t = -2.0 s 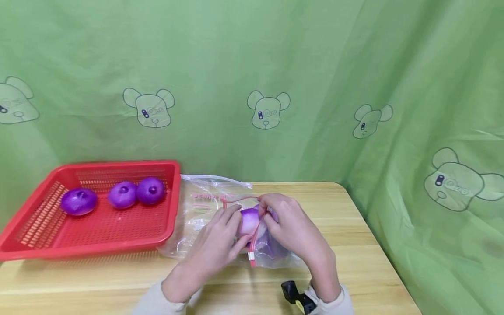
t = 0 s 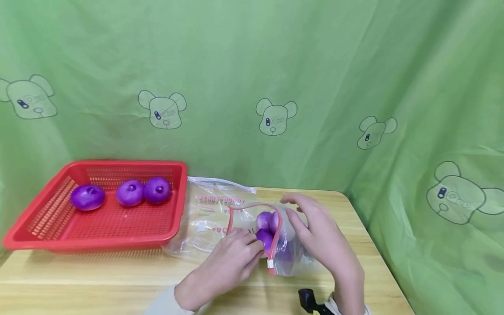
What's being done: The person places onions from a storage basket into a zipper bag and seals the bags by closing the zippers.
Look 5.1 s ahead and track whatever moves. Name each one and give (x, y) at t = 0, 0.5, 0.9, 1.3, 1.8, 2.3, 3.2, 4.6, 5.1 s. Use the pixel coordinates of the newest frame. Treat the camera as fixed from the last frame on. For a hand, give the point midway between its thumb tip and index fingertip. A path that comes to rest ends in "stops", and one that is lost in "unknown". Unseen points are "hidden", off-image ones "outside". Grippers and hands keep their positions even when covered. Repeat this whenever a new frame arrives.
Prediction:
Toy Story bag with red zipper: (276, 238) (280, 234) (284, 229) (287, 227) (278, 230) (297, 227) (240, 233) (237, 241) (238, 241)
purple and white onion: (265, 239) (271, 238) (278, 237) (274, 229) (253, 230) (269, 227) hidden hidden hidden
left hand: (275, 251) (288, 253) (278, 249) (264, 230) (244, 210) (256, 216) (236, 201) (255, 221) (253, 218)
right hand: (292, 206) (291, 242) (317, 221) (327, 206) (334, 186) (369, 188) (277, 204) (264, 220) (266, 217)

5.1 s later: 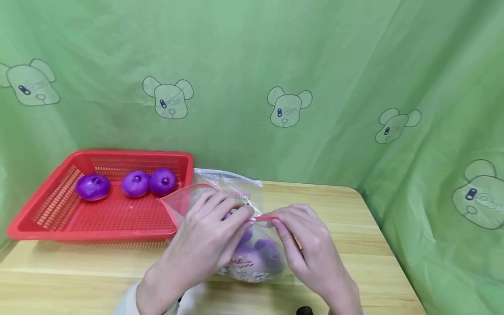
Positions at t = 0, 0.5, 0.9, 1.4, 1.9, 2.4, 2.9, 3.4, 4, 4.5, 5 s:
Toy Story bag with red zipper: (248, 243) (248, 242) (249, 241) (251, 240) (253, 239) (256, 237) (258, 233) (261, 229) (267, 227) (272, 225) (286, 224)
purple and white onion: hidden hidden hidden hidden hidden hidden hidden (231, 230) (236, 226) (243, 224) (255, 222)
left hand: (265, 219) (263, 215) (261, 212) (259, 210) (258, 208) (256, 205) (253, 202) (244, 196) (235, 194) (225, 192) (230, 196)
right hand: (280, 219) (286, 217) (291, 215) (300, 212) (307, 208) (316, 202) (323, 195) (334, 192) (343, 189) (350, 187) (371, 188)

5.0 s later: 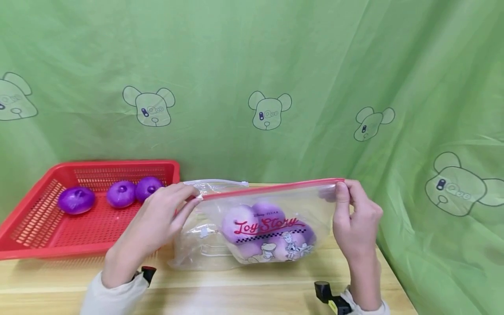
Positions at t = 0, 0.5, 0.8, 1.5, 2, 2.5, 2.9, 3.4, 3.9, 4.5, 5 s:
Toy Story bag with red zipper: (269, 224) (323, 224) (323, 216) (319, 213) (316, 211) (323, 214) stops
clear bag with white zipper: (206, 229) (206, 229) (226, 229) (222, 227) (217, 232) (215, 236) (213, 233) (210, 227) (209, 176) (194, 200) (213, 210)
purple and white onion: (239, 224) (293, 221) (294, 208) (296, 201) stops
left hand: (214, 200) (224, 213) (228, 235) (225, 237) (229, 235) (230, 244) (232, 242) (234, 226) (224, 191) (217, 189) (235, 203)
right hand: (346, 185) (397, 182) (392, 182) unknown

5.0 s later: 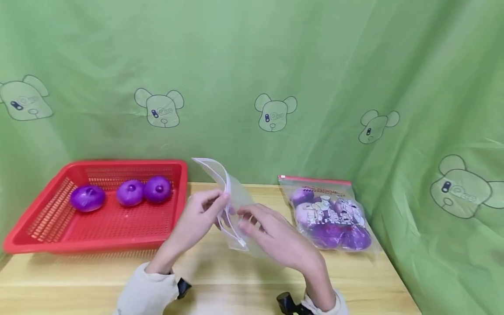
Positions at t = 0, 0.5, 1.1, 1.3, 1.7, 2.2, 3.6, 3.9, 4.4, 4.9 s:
clear bag with white zipper: (232, 203) (234, 201) (257, 187) (252, 185) (247, 198) (249, 199) (221, 202) (223, 201) stops
purple onion: (157, 190) (157, 190) (157, 190) (157, 190) (157, 190) (157, 190) (157, 190) (157, 190) (158, 189) (165, 198)
left hand: (243, 202) (255, 210) (234, 203) (222, 200) (227, 202) (226, 203) (206, 183) (185, 182) (173, 186) (177, 194)
right hand: (248, 215) (256, 206) (301, 185) (298, 197) (290, 195) (281, 198) (238, 189) (243, 188) (246, 183) (246, 184)

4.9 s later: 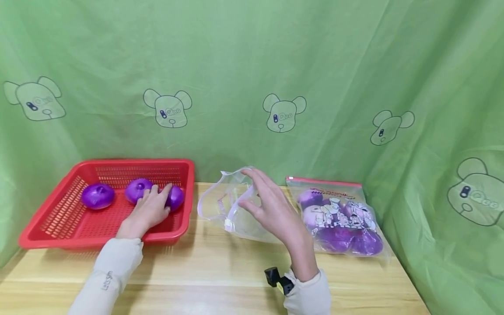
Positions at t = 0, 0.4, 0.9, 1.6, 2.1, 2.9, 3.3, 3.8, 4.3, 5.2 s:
purple onion: (172, 198) (172, 203) (168, 195) (179, 179) (191, 176) (205, 188) (209, 189) (258, 227) (259, 227) (257, 234)
left hand: (184, 194) (186, 197) (184, 193) (194, 179) (207, 178) (223, 189) (225, 190) (226, 194) (225, 195) (204, 182)

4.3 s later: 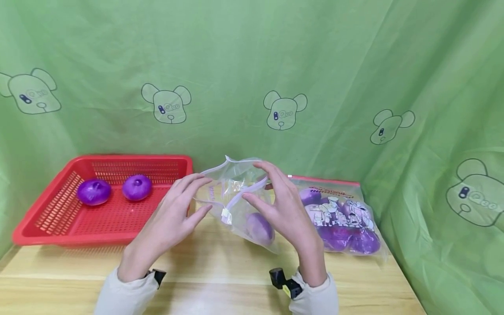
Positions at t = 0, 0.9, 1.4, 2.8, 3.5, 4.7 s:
purple onion: (137, 187) (137, 187) (137, 187) (137, 203) (147, 192) (170, 187)
left hand: (225, 193) (203, 180) (181, 179) (163, 197) (170, 186) (190, 186)

